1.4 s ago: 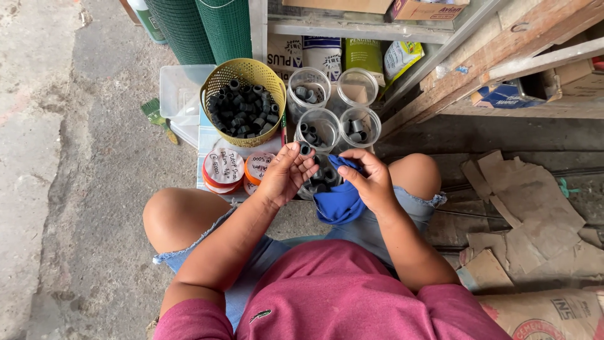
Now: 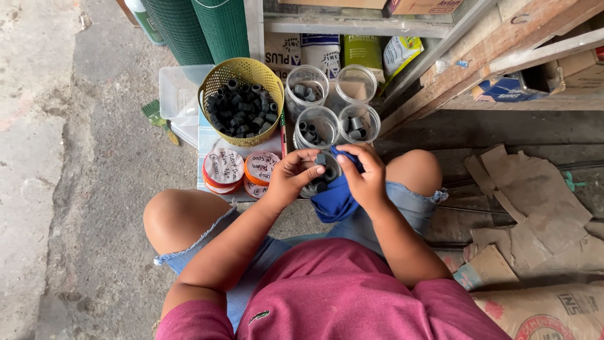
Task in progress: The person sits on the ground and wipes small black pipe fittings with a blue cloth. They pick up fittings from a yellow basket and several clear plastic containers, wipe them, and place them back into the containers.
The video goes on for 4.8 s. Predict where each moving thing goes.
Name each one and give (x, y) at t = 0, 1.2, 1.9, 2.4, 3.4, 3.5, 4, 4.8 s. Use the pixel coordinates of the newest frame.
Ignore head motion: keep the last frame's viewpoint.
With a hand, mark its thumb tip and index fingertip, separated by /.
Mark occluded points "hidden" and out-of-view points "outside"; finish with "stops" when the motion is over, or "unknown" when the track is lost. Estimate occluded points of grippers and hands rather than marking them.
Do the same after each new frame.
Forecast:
blue cloth: (337, 196) (336, 199) (338, 195) (348, 192) (350, 177) (349, 177) (351, 175) (349, 151)
black threaded pipe fitting: hidden hidden hidden hidden hidden hidden (283, 93) (316, 126)
left hand: (323, 170)/(318, 153) (315, 162)/(319, 151) (295, 145)/(295, 144) (271, 136)/(271, 136) (246, 105)/(244, 99) (246, 105)/(243, 97) (288, 108)/(275, 91) (317, 136)/(312, 118)
right hand: (341, 154)/(338, 148) (339, 159)/(333, 155) (353, 141)/(353, 137) (365, 144)/(368, 135) (352, 136)/(345, 131) (352, 136)/(346, 130) (354, 138)/(348, 127) (324, 131)/(328, 122)

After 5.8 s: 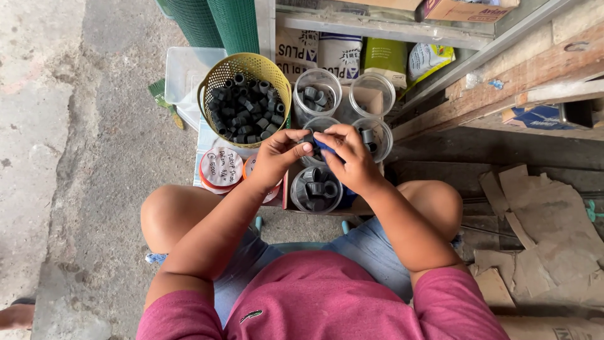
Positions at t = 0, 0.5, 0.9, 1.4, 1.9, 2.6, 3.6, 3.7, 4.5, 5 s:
blue cloth: (332, 155) (344, 178) (347, 178) (345, 175) (332, 147) (341, 145) (345, 131) (340, 140) (336, 148) (333, 153)
black threaded pipe fitting: (309, 143) (313, 151) (317, 153) (318, 155) (309, 143) (318, 135) (322, 118) (317, 128) (315, 141) (315, 140)
left hand: (311, 147)/(307, 132) (317, 162)/(312, 143) (317, 164)/(313, 147) (322, 165)/(317, 147) (309, 146)/(304, 138) (322, 147)/(312, 129) (329, 138)/(312, 104) (318, 136)/(314, 118) (313, 142)/(307, 144) (310, 146)/(312, 132)
right hand: (325, 148)/(318, 134) (325, 152)/(327, 149) (328, 154)/(331, 143) (326, 154)/(329, 145) (320, 143)/(319, 135) (326, 149)/(331, 133) (333, 126)/(338, 117) (328, 134)/(330, 125) (327, 146)/(328, 136) (321, 151)/(320, 146)

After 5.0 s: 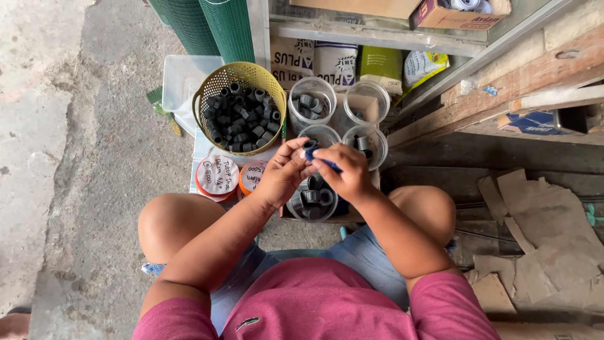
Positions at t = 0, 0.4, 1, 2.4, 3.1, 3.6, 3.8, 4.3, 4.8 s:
blue cloth: (327, 162) (327, 169) (341, 172) (338, 169) (331, 166) (325, 161) (338, 173) stops
right hand: (315, 161)/(314, 155) (313, 162)/(312, 156) (328, 140)/(329, 136) (323, 148)/(323, 148) (316, 161)/(317, 155) (311, 157)/(309, 152) (328, 135)/(325, 130) (329, 137)/(327, 133) (317, 155)/(315, 152)

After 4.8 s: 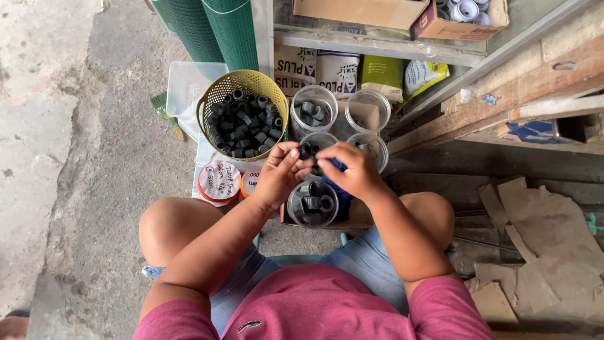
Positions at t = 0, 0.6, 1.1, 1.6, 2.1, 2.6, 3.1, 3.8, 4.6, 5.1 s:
blue cloth: (338, 179) (334, 178) (335, 181) (337, 186) (324, 169) (334, 174) (335, 178) (336, 181) (333, 175) (338, 183)
black threaded pipe fitting: (306, 151) (311, 160) (306, 157) (307, 166) (297, 154) (307, 161) (305, 155) (309, 157) (309, 154) (312, 164)
left hand: (298, 153)/(300, 146) (310, 163)/(307, 152) (307, 161)/(304, 148) (317, 174)/(310, 158) (302, 155)/(293, 144) (316, 172)/(305, 157) (316, 174)/(301, 140) (320, 177)/(305, 136) (314, 171)/(298, 136) (318, 171)/(317, 157)
right hand: (319, 160)/(317, 158) (322, 165)/(320, 154) (319, 161)/(318, 154) (316, 161)/(325, 156) (309, 166)/(308, 152) (319, 161)/(320, 152) (320, 160)/(328, 153) (321, 161)/(328, 152) (322, 154)/(332, 149) (321, 160)/(325, 154)

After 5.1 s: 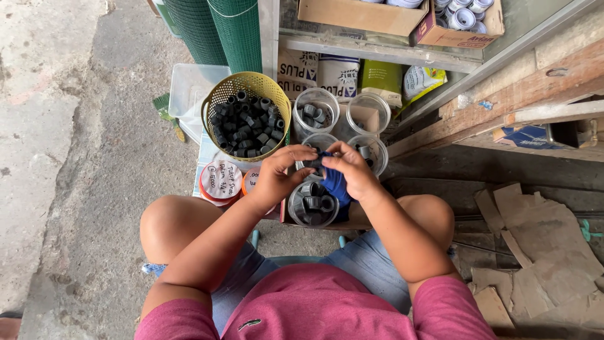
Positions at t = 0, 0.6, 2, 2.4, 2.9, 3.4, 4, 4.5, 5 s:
blue cloth: (338, 183) (332, 171) (341, 175) (340, 176) (339, 177) (337, 176) (338, 174) (349, 176) (345, 179)
black threaded pipe fitting: (313, 163) (307, 156) (301, 145) (307, 156) (306, 162) (309, 159) (313, 160) hidden hidden
left hand: (319, 170)/(318, 156) (312, 166)/(307, 147) (292, 150)/(298, 135) (296, 160)/(304, 144) (296, 167)/(306, 149) (304, 168)/(306, 148) (307, 164)/(311, 151) (312, 161)/(311, 136) (228, 111)/(221, 99)
right hand: (322, 160)/(326, 155) (316, 163)/(323, 159) (338, 150)/(339, 139) (342, 155)/(338, 138) (341, 157)/(340, 146) (327, 164)/(330, 155) (331, 152)/(331, 148) (356, 144)/(358, 138) (350, 148)/(347, 143)

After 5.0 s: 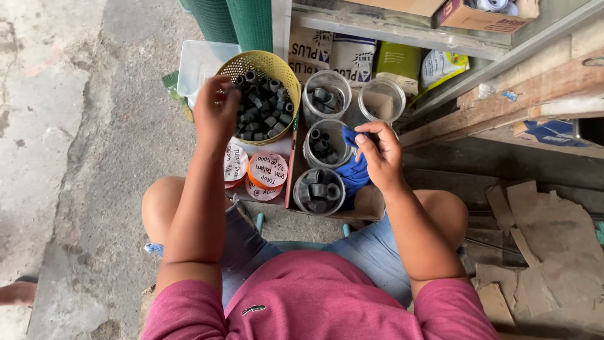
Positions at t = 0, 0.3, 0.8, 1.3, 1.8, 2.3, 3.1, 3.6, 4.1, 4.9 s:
blue cloth: (354, 168) (350, 172) (351, 169) (350, 169) (350, 165) (346, 161) (342, 159) (349, 174) (345, 165) (358, 183)
small gray pipe fitting: hidden hidden hidden (299, 120) (314, 139) (316, 146) (317, 144) (323, 160) (317, 144) (335, 161)
left hand: (236, 91)/(229, 78) (254, 116)/(251, 109) (265, 120)/(263, 112) (301, 129)/(296, 107) (318, 145)/(318, 131) (319, 148)/(321, 139) (322, 150)/(319, 136) (327, 165)/(330, 154) (321, 152)/(317, 137) (331, 170)/(332, 166)
right hand: (360, 135)/(358, 130) (352, 136)/(350, 129) (351, 137)/(349, 130) (345, 140)/(346, 129) (335, 145)/(333, 138) (333, 149)/(331, 142) (328, 151)/(326, 138) (336, 158)/(345, 147) (328, 153)/(326, 138) (339, 167)/(344, 155)

